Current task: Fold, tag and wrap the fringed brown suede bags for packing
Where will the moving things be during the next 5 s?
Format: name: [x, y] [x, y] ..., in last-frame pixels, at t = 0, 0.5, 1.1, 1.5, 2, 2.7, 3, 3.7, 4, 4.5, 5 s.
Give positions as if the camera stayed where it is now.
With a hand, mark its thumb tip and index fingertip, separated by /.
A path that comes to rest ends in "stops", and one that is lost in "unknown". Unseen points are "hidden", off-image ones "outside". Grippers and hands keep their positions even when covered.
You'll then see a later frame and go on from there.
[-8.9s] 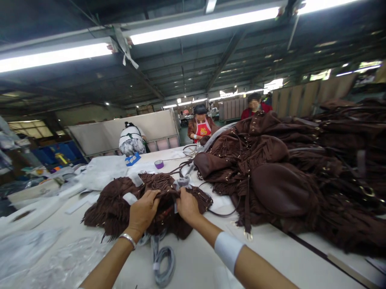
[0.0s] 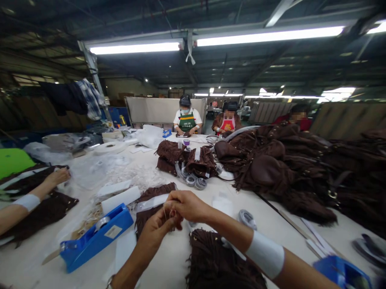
fringed brown bucket bag with coiled straps: [220, 265] [220, 265] [220, 265] [220, 265] [211, 254] [211, 253] [210, 253] [207, 251] [207, 254] stops
kraft hang tag with string: [147, 246] [164, 246] [185, 246] [221, 205] hidden hidden hidden hidden hidden hidden hidden
left hand: [177, 219]/[179, 213] [182, 211]/[188, 223] [192, 223]/[196, 236] [183, 226]/[183, 235] [189, 223]/[188, 231] [188, 220]/[187, 225] [187, 219]/[186, 225] [189, 217]/[188, 222] [184, 227]/[183, 228] [193, 235]/[193, 239] [193, 229]/[195, 238]
right hand: [168, 207]/[168, 211] [191, 203]/[186, 204] [192, 201]/[194, 203] [211, 191]/[213, 193] [195, 225]/[193, 227] [196, 226]/[193, 226] [197, 227]/[195, 227] [193, 232]/[193, 231] [193, 230]/[193, 232] [193, 228]/[193, 231] [195, 231]/[191, 228]

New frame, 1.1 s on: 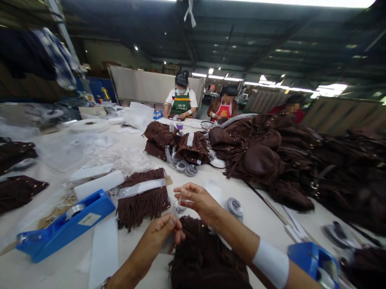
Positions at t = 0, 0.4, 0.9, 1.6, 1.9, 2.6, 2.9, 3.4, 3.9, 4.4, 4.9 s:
fringed brown bucket bag with coiled straps: [206, 258] [206, 258] [202, 265] [203, 267] [203, 265] [201, 260] [202, 262] [202, 262] [199, 261] [198, 265] [200, 266]
kraft hang tag with string: [168, 242] [212, 194] hidden hidden hidden hidden hidden hidden hidden hidden hidden
left hand: [179, 217]/[182, 228] [170, 214]/[170, 222] [177, 209]/[175, 217] [176, 207]/[174, 211] [175, 206]/[173, 212] [177, 204]/[176, 209] [171, 214]/[170, 214] [180, 222]/[180, 225] [180, 216]/[181, 223] [179, 217]/[181, 223] [179, 220]/[180, 225]
right hand: [181, 193]/[182, 194] [203, 179]/[204, 182] [183, 212]/[180, 214] [184, 213]/[180, 214] [185, 214]/[183, 214] [180, 219]/[180, 218] [180, 217]/[180, 219] [180, 215]/[180, 218] [183, 218]/[179, 216] [183, 215]/[179, 216] [180, 215]/[175, 217]

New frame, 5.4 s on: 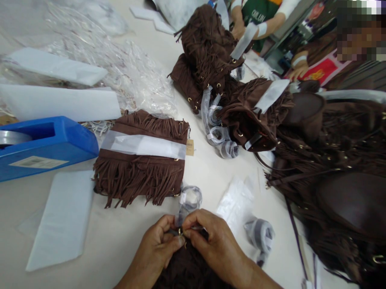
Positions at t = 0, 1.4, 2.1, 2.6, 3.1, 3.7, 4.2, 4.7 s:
fringed brown bucket bag with coiled straps: [188, 270] [206, 250] [202, 247] [191, 250] [188, 252] [186, 254] [184, 256] [179, 270]
kraft hang tag with string: hidden hidden [211, 206] [204, 203] [202, 204] [202, 203] [199, 204] [201, 207]
left hand: [185, 235]/[181, 230] [181, 218]/[177, 231] [178, 217]/[178, 216] [177, 216]/[177, 214] [176, 215]/[176, 213] [175, 214]/[179, 217] [175, 214]/[178, 217] [178, 215]/[177, 221]

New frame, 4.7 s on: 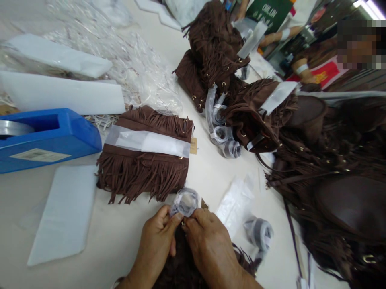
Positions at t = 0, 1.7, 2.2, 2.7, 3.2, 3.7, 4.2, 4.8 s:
fringed brown bucket bag with coiled straps: [182, 267] [186, 247] [208, 250] [194, 250] [193, 249] [193, 252] [192, 266] [186, 271]
kraft hang tag with string: [204, 206] [215, 209] [219, 219] [224, 229] [219, 214] [215, 205] [211, 208] hidden
left hand: [181, 212]/[180, 218] [175, 218]/[180, 218] [174, 220]/[176, 217] [172, 222]/[170, 223] [174, 222]/[171, 224] [173, 221]/[171, 227] [181, 217]/[174, 218] [166, 232]/[167, 224]
right hand: [189, 227]/[184, 228] [210, 253]/[207, 260] unknown

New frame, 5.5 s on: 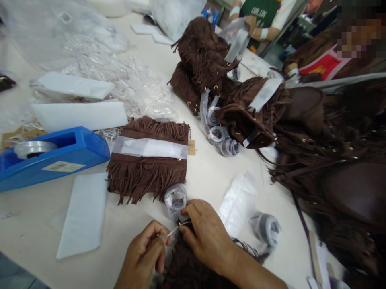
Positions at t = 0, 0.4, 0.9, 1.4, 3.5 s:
fringed brown bucket bag with coiled straps: [190, 269] [192, 284] [196, 282] [193, 280] hidden
left hand: [165, 231]/[167, 244] [165, 232]/[167, 244] [180, 233]/[179, 224] [176, 231]/[175, 231] [93, 169]/[108, 160]
right hand: [184, 228]/[182, 217] [178, 235]/[179, 236] [186, 230]/[179, 233] [187, 228]/[185, 231] unknown

